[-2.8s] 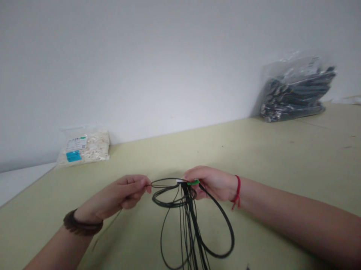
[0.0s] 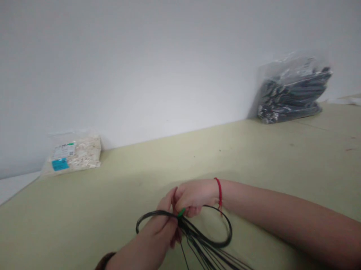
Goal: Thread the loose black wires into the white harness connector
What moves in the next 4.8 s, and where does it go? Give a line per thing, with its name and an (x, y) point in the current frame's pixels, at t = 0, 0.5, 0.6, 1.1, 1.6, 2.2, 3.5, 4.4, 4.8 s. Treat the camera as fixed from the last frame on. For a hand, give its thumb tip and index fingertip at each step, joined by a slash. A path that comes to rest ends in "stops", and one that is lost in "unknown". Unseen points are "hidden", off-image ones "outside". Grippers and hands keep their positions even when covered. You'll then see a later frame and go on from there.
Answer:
black wire harness with white connectors and green tag: (183, 221) (178, 229) (175, 230) (173, 222) (170, 222) (165, 219) (165, 221) (162, 216) (161, 216)
left hand: (177, 214)/(185, 202) (180, 218)/(185, 215) (177, 216)/(183, 217) (173, 214)/(178, 221) (171, 209)/(176, 218) (171, 207)/(171, 200) (164, 203)/(162, 201) (170, 213)/(164, 198) (169, 214)/(164, 201)
right hand: (175, 218)/(184, 215) (176, 224)/(171, 212) (178, 228)/(174, 216) (171, 209)/(175, 211) (172, 210)/(173, 210) (170, 197)/(171, 197) (173, 222)/(182, 235) (203, 176)/(195, 182) (180, 179)/(184, 188)

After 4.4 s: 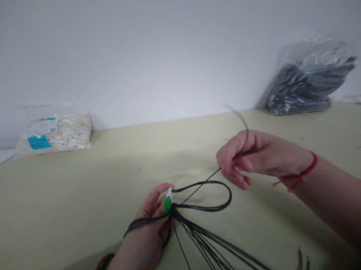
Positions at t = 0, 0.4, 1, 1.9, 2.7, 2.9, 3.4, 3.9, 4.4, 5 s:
black wire harness with white connectors and green tag: (173, 211) (173, 212) (173, 218) (177, 223) (172, 213) (172, 214) (176, 218) (177, 217) (172, 211) (171, 212)
left hand: (178, 204)/(169, 187) (178, 206)/(168, 190) (173, 203)/(168, 193) (181, 207)/(174, 200) (173, 196)/(169, 189) (173, 197)/(169, 189) (176, 203)/(171, 193) (176, 201)/(173, 192) (178, 205)/(170, 190) (174, 202)/(165, 190)
right hand: (234, 166)/(226, 174) (205, 168)/(208, 180) (198, 211)/(207, 227) (191, 218)/(196, 227) unknown

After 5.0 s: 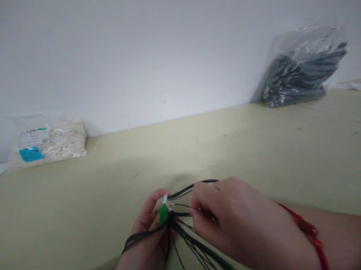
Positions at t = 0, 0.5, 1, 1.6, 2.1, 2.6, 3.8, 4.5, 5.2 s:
black wire harness with white connectors and green tag: (171, 218) (174, 223) (175, 224) (170, 215) (170, 217) (172, 219) (176, 222) (172, 217) (171, 218)
left hand: (174, 207)/(165, 193) (172, 207)/(165, 199) (175, 211)/(166, 201) (170, 201)/(165, 194) (167, 199)/(162, 192) (171, 202)/(165, 196) (176, 205)/(170, 196) (174, 200)/(169, 191) (171, 202)/(165, 192)
right hand: (198, 207)/(204, 214) (199, 210)/(204, 221) (198, 216)/(204, 229) (198, 216)/(203, 221) (187, 225)/(199, 238) (187, 221)/(196, 230) (188, 222)/(193, 230) (242, 154)/(238, 164) (199, 216)/(197, 223)

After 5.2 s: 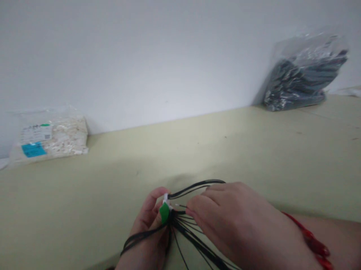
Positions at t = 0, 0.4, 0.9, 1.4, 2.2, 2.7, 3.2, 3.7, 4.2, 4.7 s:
black wire harness with white connectors and green tag: (172, 216) (175, 221) (180, 227) (172, 213) (178, 220) (179, 219) (174, 217) (174, 219) (176, 222) (177, 219)
left hand: (172, 200)/(166, 191) (171, 203)/(167, 197) (179, 212)/(173, 205) (171, 196)/(168, 191) (178, 208)/(172, 197) (179, 205)/(175, 195) (172, 198)/(171, 191) (172, 199)/(166, 193) (176, 210)/(167, 199) (177, 207)/(172, 201)
right hand: (199, 215)/(197, 222) (189, 218)/(193, 225) (189, 221)/(191, 227) (209, 231)/(219, 245) (188, 222)/(198, 228) (193, 219)/(194, 224) (228, 116)/(225, 122) (192, 212)/(201, 223) (192, 214)/(199, 228) (192, 214)/(196, 221)

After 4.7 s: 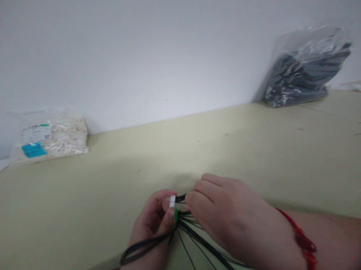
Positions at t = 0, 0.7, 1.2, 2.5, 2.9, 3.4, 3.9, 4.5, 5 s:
black wire harness with white connectors and green tag: (179, 218) (173, 214) (179, 218) (174, 217) (176, 223) (181, 227) (172, 211) (176, 214) (176, 212)
left hand: (179, 205)/(173, 199) (172, 199)/(165, 191) (180, 204)/(171, 195) (171, 197)/(167, 191) (173, 203)/(165, 195) (181, 215)/(171, 205) (170, 195)/(167, 189) (173, 197)/(170, 190) (172, 198)/(169, 191)
right hand: (195, 212)/(198, 219) (190, 221)/(201, 233) (192, 221)/(201, 229) (196, 213)/(205, 222) (190, 218)/(201, 226) (190, 219)/(197, 229) (211, 229)/(220, 242) (212, 206)/(201, 224) (227, 117)/(226, 125)

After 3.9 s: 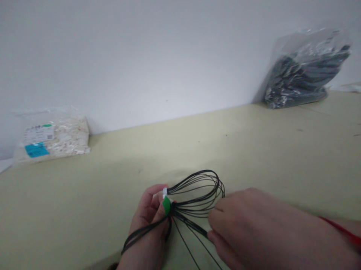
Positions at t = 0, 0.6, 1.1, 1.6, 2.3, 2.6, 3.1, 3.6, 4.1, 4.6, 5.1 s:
black wire harness with white connectors and green tag: (172, 209) (177, 213) (176, 210) (174, 213) (176, 216) (177, 217) (180, 218) (159, 193) (160, 200) (156, 205) (158, 213)
left hand: (170, 194)/(167, 189) (174, 196)/(171, 189) (173, 197)/(170, 190) (173, 200)/(165, 191) (175, 203)/(165, 195) (176, 207)/(165, 199) (179, 209)/(168, 201) (156, 184)/(154, 174) (159, 186)/(152, 177) (155, 194)/(140, 180) (157, 200)/(141, 185)
right hand: (210, 227)/(219, 240) (212, 205)/(200, 221) (226, 119)/(224, 126) (200, 205)/(209, 215) (203, 211)/(206, 222) (203, 216)/(206, 224) (190, 211)/(194, 217) (208, 210)/(207, 220) (183, 207)/(186, 213) (190, 218)/(185, 218) (177, 222)/(181, 230)

